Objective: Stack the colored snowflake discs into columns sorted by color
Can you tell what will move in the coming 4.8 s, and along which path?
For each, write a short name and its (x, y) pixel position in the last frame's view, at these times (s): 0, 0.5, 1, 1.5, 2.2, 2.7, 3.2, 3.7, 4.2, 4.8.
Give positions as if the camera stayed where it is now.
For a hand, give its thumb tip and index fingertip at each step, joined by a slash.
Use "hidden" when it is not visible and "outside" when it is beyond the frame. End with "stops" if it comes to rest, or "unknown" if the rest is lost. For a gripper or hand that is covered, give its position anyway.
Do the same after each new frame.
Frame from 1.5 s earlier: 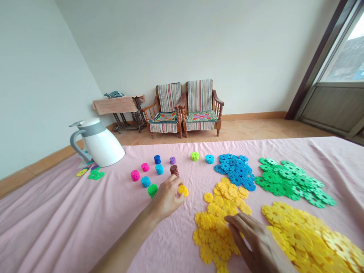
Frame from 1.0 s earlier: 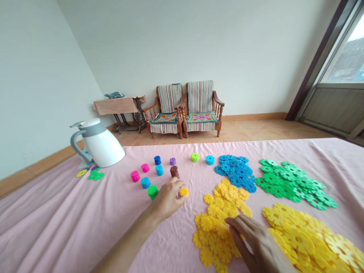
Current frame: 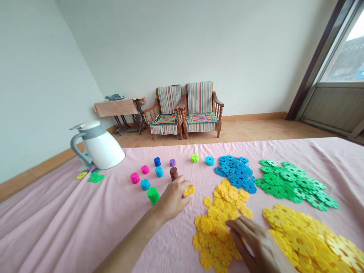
yellow snowflake disc: (208, 202) (208, 202) (208, 202) (204, 199) (184, 193) (184, 193) (184, 193) (184, 193) (184, 193) hidden
yellow snowflake disc: hidden hidden hidden hidden hidden (199, 222) (202, 224) (199, 224) (195, 218) (184, 192)
left hand: (188, 196)/(197, 189) (182, 198)/(189, 192) (206, 209)/(212, 205) (201, 205)/(207, 200) (181, 198)/(187, 192) (196, 236)/(201, 221) (203, 234)/(206, 221) (199, 236)/(201, 221) (193, 226)/(195, 215) (184, 196)/(184, 191)

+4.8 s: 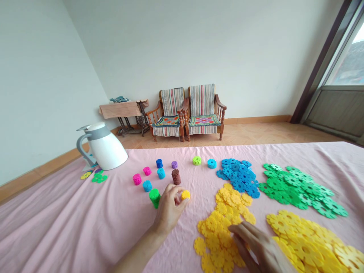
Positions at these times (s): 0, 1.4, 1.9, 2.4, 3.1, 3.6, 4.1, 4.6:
yellow snowflake disc: hidden (197, 235) (186, 194) (185, 194) (185, 194) (185, 194) hidden hidden
yellow snowflake disc: hidden hidden hidden hidden hidden (207, 226) (186, 193) (185, 194)
left hand: (185, 198)/(186, 193) (191, 243)/(195, 233) (184, 198)/(185, 193) (185, 200)/(187, 194) (207, 241)/(207, 226) (208, 237)/(211, 224) (186, 198)/(186, 193) (188, 201)/(189, 193)

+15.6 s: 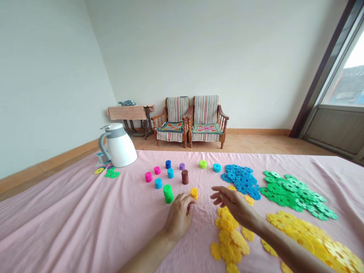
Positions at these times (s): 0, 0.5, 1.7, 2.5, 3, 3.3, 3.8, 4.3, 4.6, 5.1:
yellow snowflake disc: (216, 250) (216, 250) (216, 250) (200, 209) (194, 190) (195, 190) (196, 190) (196, 190) hidden hidden
yellow snowflake disc: hidden hidden hidden hidden hidden hidden hidden (218, 227) (194, 188) (195, 189)
left hand: (189, 207)/(197, 206) (188, 207)/(197, 203) (202, 234)/(209, 231) (196, 215)/(201, 209) (192, 194)/(195, 190) (193, 192)/(196, 187) (225, 251)/(225, 236) (216, 234)/(221, 226) (192, 190)/(196, 187) (198, 192)/(202, 190)
right hand: (220, 193)/(211, 191) (205, 194)/(198, 181) (232, 234)/(238, 248) (240, 225)/(244, 236) (240, 225)/(243, 236) (240, 225)/(243, 236) (241, 224)/(244, 236) (241, 224)/(243, 235) (241, 224)/(245, 236) (241, 224)/(246, 237)

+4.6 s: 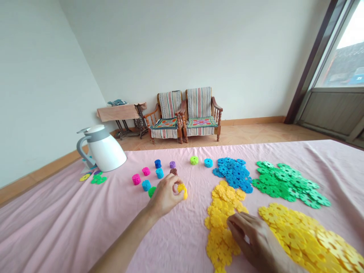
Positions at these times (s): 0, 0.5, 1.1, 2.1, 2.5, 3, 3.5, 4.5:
yellow snowflake disc: (209, 223) (209, 223) (209, 221) (183, 189) (183, 189) (183, 189) hidden hidden
yellow snowflake disc: hidden hidden hidden (210, 223) (210, 223) (210, 223) (190, 196) (183, 189)
left hand: (179, 191)/(183, 187) (185, 193)/(189, 190) (213, 230)/(218, 221) (179, 194)/(183, 189) (196, 212)/(203, 210) (208, 230)/(213, 225) (188, 202)/(192, 196) (184, 197)/(193, 188)

